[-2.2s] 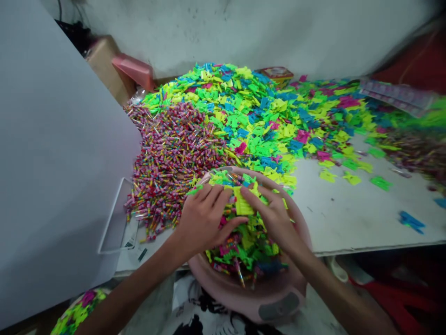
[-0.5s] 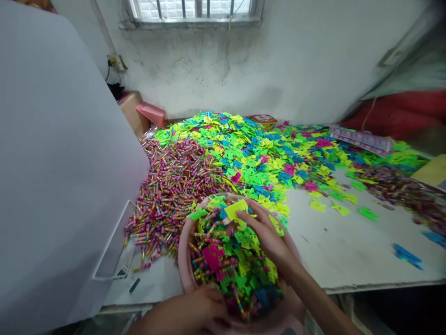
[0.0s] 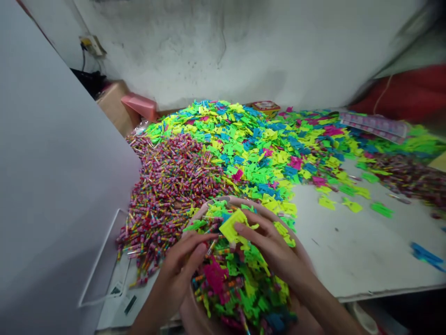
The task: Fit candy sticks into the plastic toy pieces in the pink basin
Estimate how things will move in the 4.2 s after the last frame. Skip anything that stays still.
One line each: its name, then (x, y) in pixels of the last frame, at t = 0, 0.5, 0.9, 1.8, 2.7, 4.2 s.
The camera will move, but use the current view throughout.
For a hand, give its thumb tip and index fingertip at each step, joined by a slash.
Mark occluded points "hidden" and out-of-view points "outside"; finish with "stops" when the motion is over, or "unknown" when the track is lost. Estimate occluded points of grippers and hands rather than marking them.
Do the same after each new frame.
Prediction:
yellow plastic toy piece: (234, 226) (238, 236) (238, 238) (235, 241) (234, 251) hidden
pink wrapped candy stick: (211, 245) (213, 220) (215, 223) (221, 237) hidden hidden
left hand: (205, 248)/(215, 237) (220, 219)/(222, 216) (219, 224)/(222, 220) (240, 259)/(221, 226) (175, 220)/(175, 217) (207, 238)/(206, 229)
right hand: (235, 223)/(230, 208) (230, 229)/(225, 226) (231, 229)/(223, 224) (229, 230)/(226, 231) (267, 196)/(268, 194) (225, 233)/(230, 226)

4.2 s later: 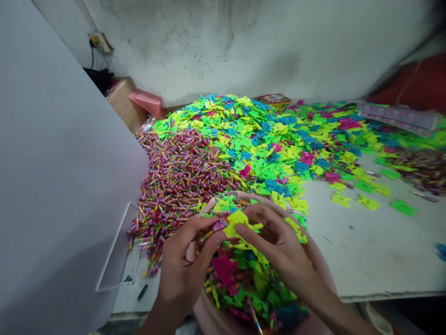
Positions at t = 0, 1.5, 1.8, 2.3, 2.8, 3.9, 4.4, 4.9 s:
yellow plastic toy piece: (238, 224) (247, 233) (248, 232) (243, 230) (242, 232) (259, 244) hidden hidden
green plastic toy piece: hidden hidden hidden hidden hidden (275, 183) (245, 216) (245, 221)
small bunch of candy sticks: (215, 228) (222, 221) (225, 221) (226, 220) hidden hidden hidden hidden
small bunch of candy sticks: hidden hidden hidden hidden hidden hidden (206, 206) (215, 215)
left hand: (218, 231)/(216, 222) (221, 221)/(229, 216) (223, 225)/(230, 216) (224, 231)/(230, 216) (245, 244)/(230, 227) (191, 208)/(190, 208) (210, 212)/(210, 211) (215, 218)/(217, 210)
right hand: (236, 226)/(241, 220) (237, 225)/(231, 224) (239, 223)/(235, 223) (235, 220)/(231, 220) (234, 220)/(231, 219) (277, 169)/(275, 176) (236, 217)/(233, 206) (248, 209)/(232, 203)

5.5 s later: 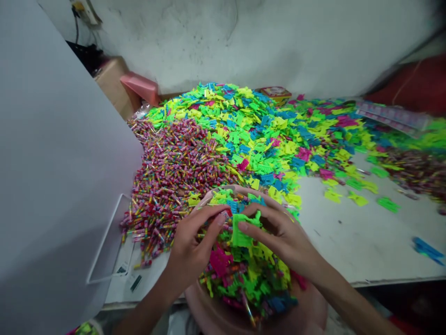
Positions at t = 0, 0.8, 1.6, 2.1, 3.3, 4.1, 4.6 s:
green plastic toy piece: (244, 230) (239, 234) (239, 230) (235, 221) hidden hidden hidden
yellow plastic toy piece: hidden hidden hidden hidden (247, 232) (242, 236) (237, 236)
small bunch of candy sticks: hidden hidden hidden hidden (222, 218) (224, 225) (222, 228)
left hand: (224, 219)/(230, 208) (221, 229)/(230, 216) (246, 254)/(231, 220) (181, 213)/(186, 213) (223, 220)/(232, 210) (233, 241)/(230, 217) (238, 248)/(226, 221)
right hand: (237, 222)/(241, 225) (230, 223)/(235, 229) (236, 220)/(239, 227) (258, 178)/(260, 174) (238, 221)/(240, 225) (232, 223)/(236, 229) (230, 222)/(233, 228)

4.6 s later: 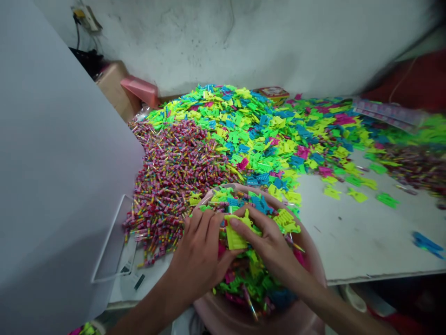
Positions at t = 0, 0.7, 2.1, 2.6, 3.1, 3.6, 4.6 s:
yellow plastic toy piece: (238, 232) (252, 232) hidden hidden hidden hidden hidden
yellow plastic toy piece: hidden hidden hidden hidden hidden (246, 162) (245, 193)
small bunch of candy sticks: hidden hidden hidden hidden hidden (165, 196) (201, 200)
left hand: (239, 243)/(227, 217) (216, 230)/(217, 204) (180, 203)/(181, 201) (179, 203)/(181, 201) (174, 197)/(175, 196) (171, 195)/(168, 194) (200, 206)/(198, 199)
right hand: (231, 218)/(234, 224) (270, 181)/(265, 188) (244, 168)/(244, 162) (230, 156)/(231, 151) (243, 151)/(245, 145) (240, 162)/(241, 157) (240, 192)/(237, 189)

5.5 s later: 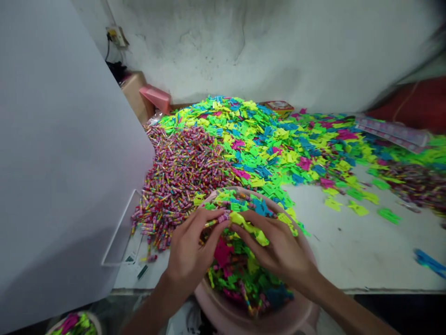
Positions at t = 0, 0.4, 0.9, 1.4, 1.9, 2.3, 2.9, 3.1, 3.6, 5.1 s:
left hand: (224, 221)/(224, 216) (226, 227)/(226, 223) (224, 216)/(226, 206) (226, 216)/(227, 216) (225, 223)/(225, 224) (233, 228)/(227, 209) (246, 243)/(231, 227) (249, 249)/(235, 228) (242, 242)/(239, 218) (213, 240)/(217, 219)
right hand: (236, 226)/(231, 225) (235, 232)/(231, 227) (237, 222)/(232, 218) (237, 224)/(236, 228) (236, 229)/(239, 233) (234, 219)/(236, 226) (237, 219)/(235, 225) (246, 212)/(243, 224) (244, 232)/(236, 213) (306, 211)/(292, 205)

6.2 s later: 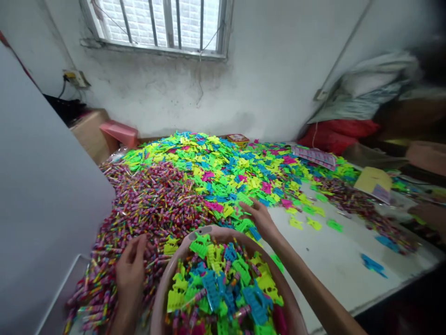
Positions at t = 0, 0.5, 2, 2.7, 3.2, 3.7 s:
green plastic toy piece: (245, 200) (216, 246) (218, 268) (223, 277) (228, 280) (224, 282)
small bunch of candy sticks: hidden (188, 246) (201, 271) (197, 274) (200, 276) (204, 276)
left hand: (147, 238)/(149, 238) (192, 256)/(189, 248) (200, 279)/(209, 264) (199, 279)/(207, 263) (204, 276)/(209, 265) (206, 285)/(210, 269)
right hand: (239, 200)/(241, 201) (218, 250)/(215, 237) (217, 274)/(213, 264) (219, 272)/(221, 274) (220, 271)/(211, 259) (216, 268)/(213, 269)

